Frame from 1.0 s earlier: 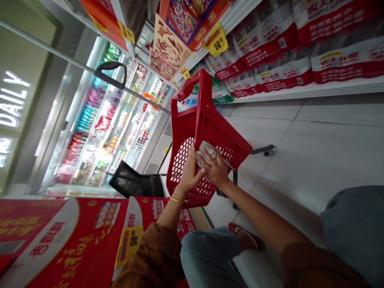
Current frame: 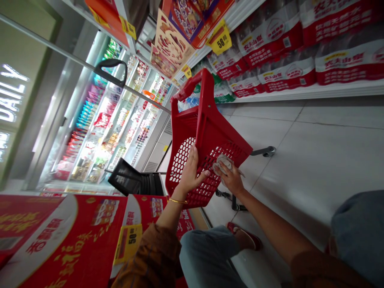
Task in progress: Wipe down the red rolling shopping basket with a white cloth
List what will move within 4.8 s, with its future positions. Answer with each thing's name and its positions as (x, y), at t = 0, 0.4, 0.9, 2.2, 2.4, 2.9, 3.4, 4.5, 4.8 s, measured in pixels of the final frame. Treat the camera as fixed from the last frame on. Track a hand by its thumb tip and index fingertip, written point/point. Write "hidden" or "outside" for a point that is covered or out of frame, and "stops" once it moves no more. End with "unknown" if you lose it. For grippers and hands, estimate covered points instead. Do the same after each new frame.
white cloth: (223, 165) (226, 167) (223, 164) (224, 148) (230, 153) (233, 155) (218, 149) (224, 155) (227, 156)
right hand: (222, 173)/(215, 168) (227, 174)/(218, 169) (224, 172)/(218, 166) (221, 157)/(214, 151) (226, 159)/(220, 153) (230, 162)/(224, 155) (211, 160)/(206, 155) (220, 164)/(212, 160) (226, 164)/(218, 161)

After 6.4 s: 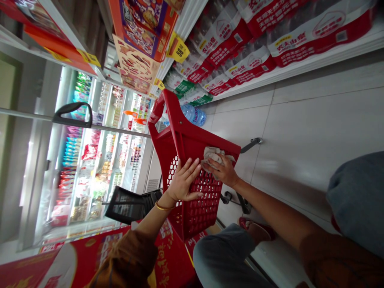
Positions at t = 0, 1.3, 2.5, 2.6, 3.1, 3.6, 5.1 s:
white cloth: (214, 157) (198, 153) (219, 158) (215, 157) (198, 152) (207, 155) (189, 144)
red rolling shopping basket: (192, 164) (193, 164) (191, 166) (191, 166) (193, 166) hidden (189, 177)
left hand: (203, 195)/(201, 165) (203, 194)/(193, 169) (202, 193)/(194, 168) (202, 194)/(194, 169) (205, 199)/(197, 173) unknown
right hand: (212, 167)/(203, 166) (190, 173)/(184, 165) (220, 165)/(212, 162) (215, 166)/(207, 162) (192, 174)/(186, 163) (205, 168)/(197, 165) (191, 160)/(178, 157)

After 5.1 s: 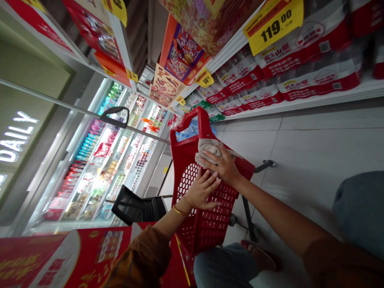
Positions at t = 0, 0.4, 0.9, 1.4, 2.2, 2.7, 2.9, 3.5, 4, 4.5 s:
white cloth: (209, 150) (207, 147) (215, 134) (222, 138) (223, 161) (220, 165) (223, 163) (231, 143) (229, 139) (219, 166)
red rolling shopping basket: (204, 179) (203, 186) (198, 189) (193, 188) (192, 192) (189, 198) (191, 197) (193, 196) (192, 198) (188, 202)
left hand: (219, 205)/(220, 180) (224, 210)/(221, 184) (228, 209)/(224, 178) (230, 209)/(212, 178) (223, 209)/(203, 182) (231, 204)/(199, 178) (238, 203)/(202, 178) (238, 202)/(211, 172) (233, 205)/(213, 173) (230, 208)/(210, 179)
right hand: (208, 164)/(199, 160) (199, 161)/(192, 157) (195, 150)/(197, 151) (198, 156)/(201, 154) (198, 177)/(203, 172) (210, 183)/(203, 173) (214, 182)/(206, 172) (217, 160)/(215, 147) (215, 147)/(215, 135) (212, 183)/(203, 173)

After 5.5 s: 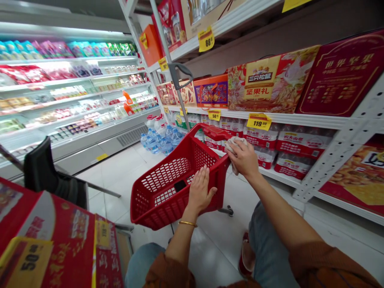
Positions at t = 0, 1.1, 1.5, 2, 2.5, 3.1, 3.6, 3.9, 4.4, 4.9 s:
white cloth: (236, 149) (233, 153) (234, 149) (222, 160) (225, 156) (232, 145) (220, 158) (226, 150) (224, 155) (222, 168)
left hand: (216, 188)/(208, 168) (217, 190)/(208, 170) (215, 189)/(207, 169) (211, 188)/(205, 169) (210, 188)/(204, 170) (210, 187)/(204, 169) (213, 173)/(208, 155) (214, 178)/(211, 158) (215, 181)/(214, 160) (216, 182)/(216, 159)
right hand: (228, 150)/(228, 145) (223, 160)/(222, 154) (226, 154)/(226, 148) (210, 170)/(207, 163) (211, 167)/(210, 160) (224, 149)/(223, 144) (211, 168)/(209, 160) (216, 160)/(216, 151) (215, 163)/(216, 154) (215, 175)/(217, 164)

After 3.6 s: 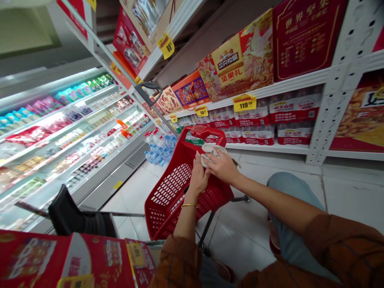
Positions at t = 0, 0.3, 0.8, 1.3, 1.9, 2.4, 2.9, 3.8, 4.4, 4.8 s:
white cloth: (213, 154) (216, 145) (216, 149) (220, 161) (223, 186) (223, 180) (220, 163) (222, 180) (216, 178) (209, 163)
red rolling shopping basket: (188, 183) (187, 187) (184, 183) (181, 187) (179, 192) (178, 193) (182, 184) (179, 189) (191, 188) (192, 187)
left hand: (209, 171)/(201, 154) (212, 174)/(204, 156) (214, 178)/(208, 157) (214, 179)/(209, 156) (212, 178)/(207, 157) (211, 177)/(208, 158) (212, 177)/(209, 160) (207, 181)/(206, 159) (204, 181)/(203, 160) (199, 180)/(200, 161)
right hand: (207, 166)/(203, 159) (210, 157)/(206, 148) (211, 160)/(209, 150) (216, 171)/(214, 160) (224, 191)/(218, 184) (224, 186)/(220, 178) (214, 175)/(215, 165) (219, 186)/(213, 180) (218, 187)/(209, 182) (204, 174)/(198, 167)

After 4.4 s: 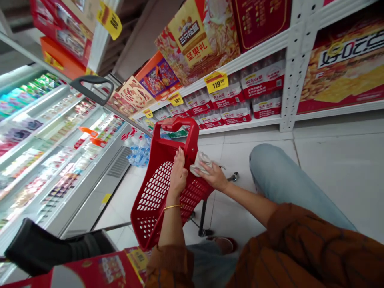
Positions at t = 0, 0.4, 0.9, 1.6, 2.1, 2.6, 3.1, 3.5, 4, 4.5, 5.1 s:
white cloth: (201, 165) (190, 152) (194, 154) (202, 165) (207, 169) (209, 173) (210, 174) (212, 169) (194, 157) (197, 157) (197, 159)
right hand: (204, 173)/(194, 171) (188, 164)/(179, 158) (192, 164)/(184, 159) (201, 174)/(194, 170) (205, 177)/(199, 175) (211, 179)/(204, 176) (215, 178)/(206, 175) (214, 176)/(205, 172) (190, 169)/(185, 161) (197, 165)/(189, 159) (197, 167)/(192, 157)

